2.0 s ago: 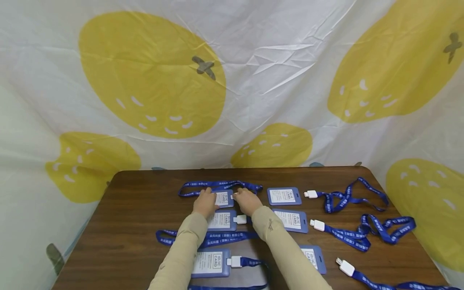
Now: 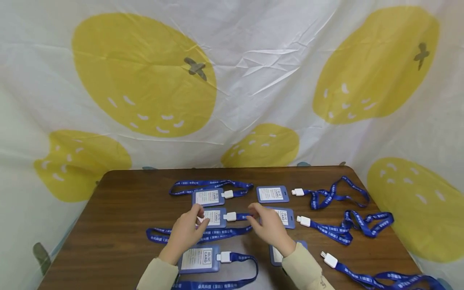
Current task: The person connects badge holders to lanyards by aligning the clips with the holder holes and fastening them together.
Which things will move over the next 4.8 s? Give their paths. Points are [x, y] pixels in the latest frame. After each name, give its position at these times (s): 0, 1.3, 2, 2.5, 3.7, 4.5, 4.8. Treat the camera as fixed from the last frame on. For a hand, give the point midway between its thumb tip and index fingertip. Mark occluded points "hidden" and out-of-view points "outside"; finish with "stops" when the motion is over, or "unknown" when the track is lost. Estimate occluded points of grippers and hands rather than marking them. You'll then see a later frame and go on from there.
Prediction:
blue lanyard with white clip: [383, 280] [383, 280] [395, 282] [394, 281] [393, 278] stops
left hand: [205, 212] [217, 235] [221, 237] [234, 231] [279, 242] [277, 248] [277, 249]
right hand: [244, 208] [297, 241] [315, 252] [317, 251] [316, 251] [313, 249] [312, 248]

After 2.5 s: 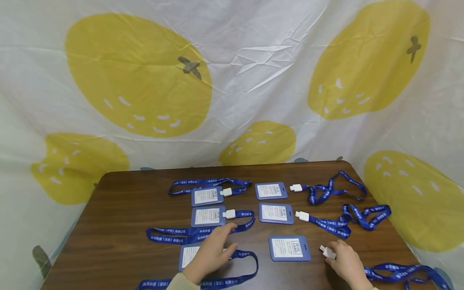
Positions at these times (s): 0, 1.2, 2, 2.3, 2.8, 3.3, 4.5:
blue lanyard with white clip: [392, 272] [390, 269] [390, 267] [389, 266] [388, 263] [386, 259] [382, 254]
left hand: [234, 228] [278, 238] [276, 244] stops
right hand: [316, 246] [315, 246] [312, 244] [311, 243] [311, 242] [308, 243] [302, 242]

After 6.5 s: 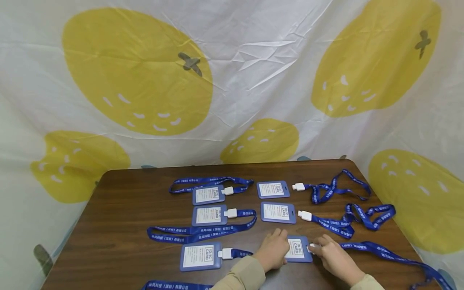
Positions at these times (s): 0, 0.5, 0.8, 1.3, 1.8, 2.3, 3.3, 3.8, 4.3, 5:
left hand: [277, 250] [277, 249] [277, 249] [277, 248] [277, 245] [280, 239] [259, 218] [249, 214] [247, 214] [251, 207]
right hand: [305, 242] [304, 242] [303, 243] [303, 242] [302, 243] [305, 241] [309, 238] [309, 222] [302, 211] [296, 211]

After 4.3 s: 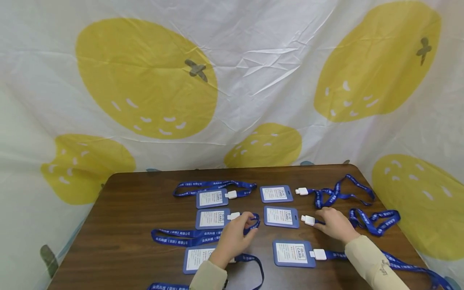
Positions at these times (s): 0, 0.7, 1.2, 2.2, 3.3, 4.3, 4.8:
left hand: [250, 217] [254, 211] [263, 205] [270, 213] [269, 215] stops
right hand: [305, 215] [299, 215] [300, 216] [300, 215] [300, 212] [298, 214] [296, 213]

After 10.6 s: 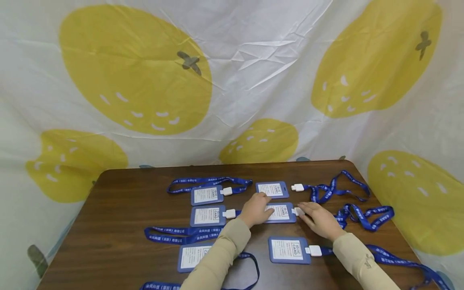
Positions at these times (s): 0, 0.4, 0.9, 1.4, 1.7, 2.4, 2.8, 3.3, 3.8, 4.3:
left hand: [266, 200] [260, 199] [252, 200] [246, 201] [248, 203] [249, 200] [255, 191] [259, 195] [258, 198] [258, 198]
right hand: [291, 205] [292, 207] [292, 205] [293, 190] [293, 186] [291, 185] stops

